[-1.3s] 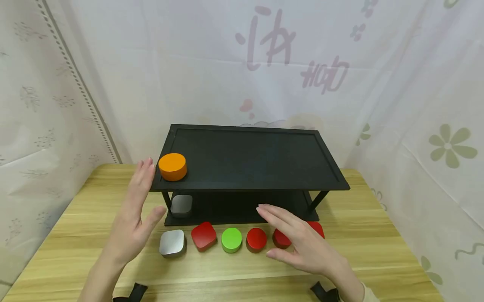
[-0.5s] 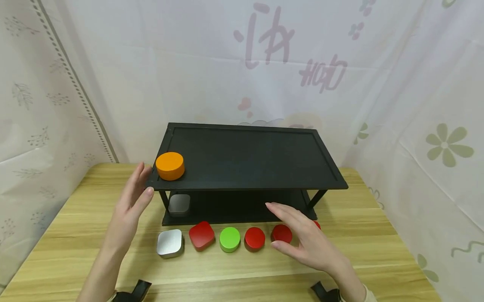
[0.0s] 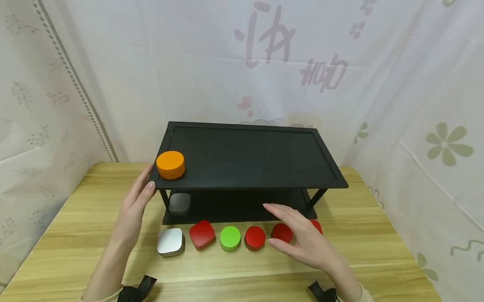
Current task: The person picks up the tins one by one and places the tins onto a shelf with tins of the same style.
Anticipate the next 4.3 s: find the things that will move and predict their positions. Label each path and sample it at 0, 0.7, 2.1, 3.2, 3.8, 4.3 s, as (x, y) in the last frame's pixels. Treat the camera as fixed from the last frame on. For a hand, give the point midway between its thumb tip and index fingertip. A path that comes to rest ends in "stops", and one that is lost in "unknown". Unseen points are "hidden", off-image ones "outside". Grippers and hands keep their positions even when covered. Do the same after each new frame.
right hand: (261, 226) (249, 228) (224, 234) (221, 241) (222, 240) (219, 237)

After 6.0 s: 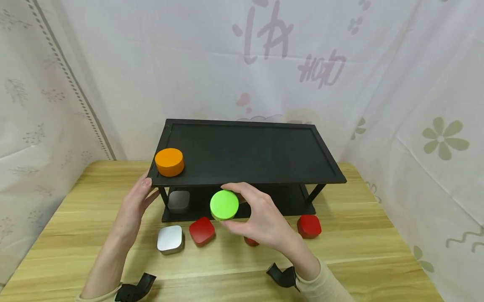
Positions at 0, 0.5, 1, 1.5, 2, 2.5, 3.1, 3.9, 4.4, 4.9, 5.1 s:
green round tin: (224, 206) (223, 193) (222, 179) (218, 170) (213, 163) stops
right hand: (215, 208) (212, 196) (213, 182) (209, 171) (205, 164) (203, 161) (202, 162) (205, 160) (215, 163) (227, 170) (232, 172)

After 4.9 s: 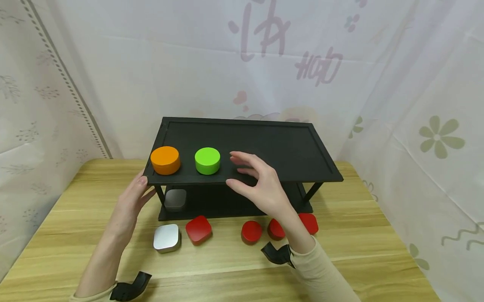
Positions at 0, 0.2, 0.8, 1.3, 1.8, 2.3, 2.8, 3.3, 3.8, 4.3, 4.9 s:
right hand: (223, 168) (228, 170) (238, 178) (247, 185) (250, 196) (248, 203) (247, 209) (244, 215) (242, 219) (241, 225) (242, 231)

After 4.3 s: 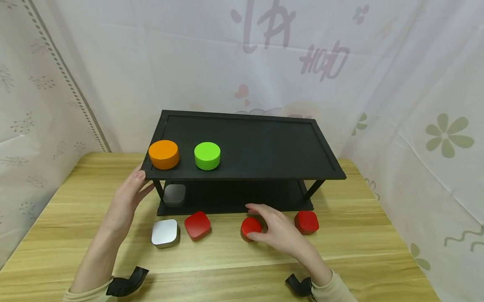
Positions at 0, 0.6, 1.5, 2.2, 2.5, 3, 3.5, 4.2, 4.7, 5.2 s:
red round tin: (251, 229) (251, 229) (251, 228) (252, 224) (251, 223) (252, 220) (252, 219) (252, 216) (255, 212) (258, 204)
right hand: (241, 222) (241, 228) (243, 230) (242, 226) (242, 223) (242, 221) (242, 220) (241, 218) (245, 214) (247, 206)

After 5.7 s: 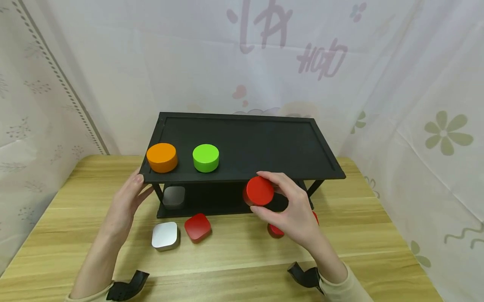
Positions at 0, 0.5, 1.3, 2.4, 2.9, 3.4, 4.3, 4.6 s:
red round tin: (259, 192) (258, 182) (259, 168) (253, 157) (250, 157) stops
right hand: (249, 193) (248, 183) (251, 167) (243, 156) (241, 157) (241, 157) (248, 159) (251, 163)

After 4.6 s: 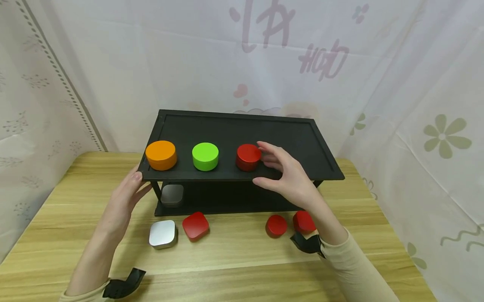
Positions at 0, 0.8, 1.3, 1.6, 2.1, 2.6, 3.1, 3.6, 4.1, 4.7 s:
right hand: (250, 162) (265, 170) (272, 176) (277, 183) (279, 194) (278, 200) (275, 204) (273, 209) (272, 215) (271, 220)

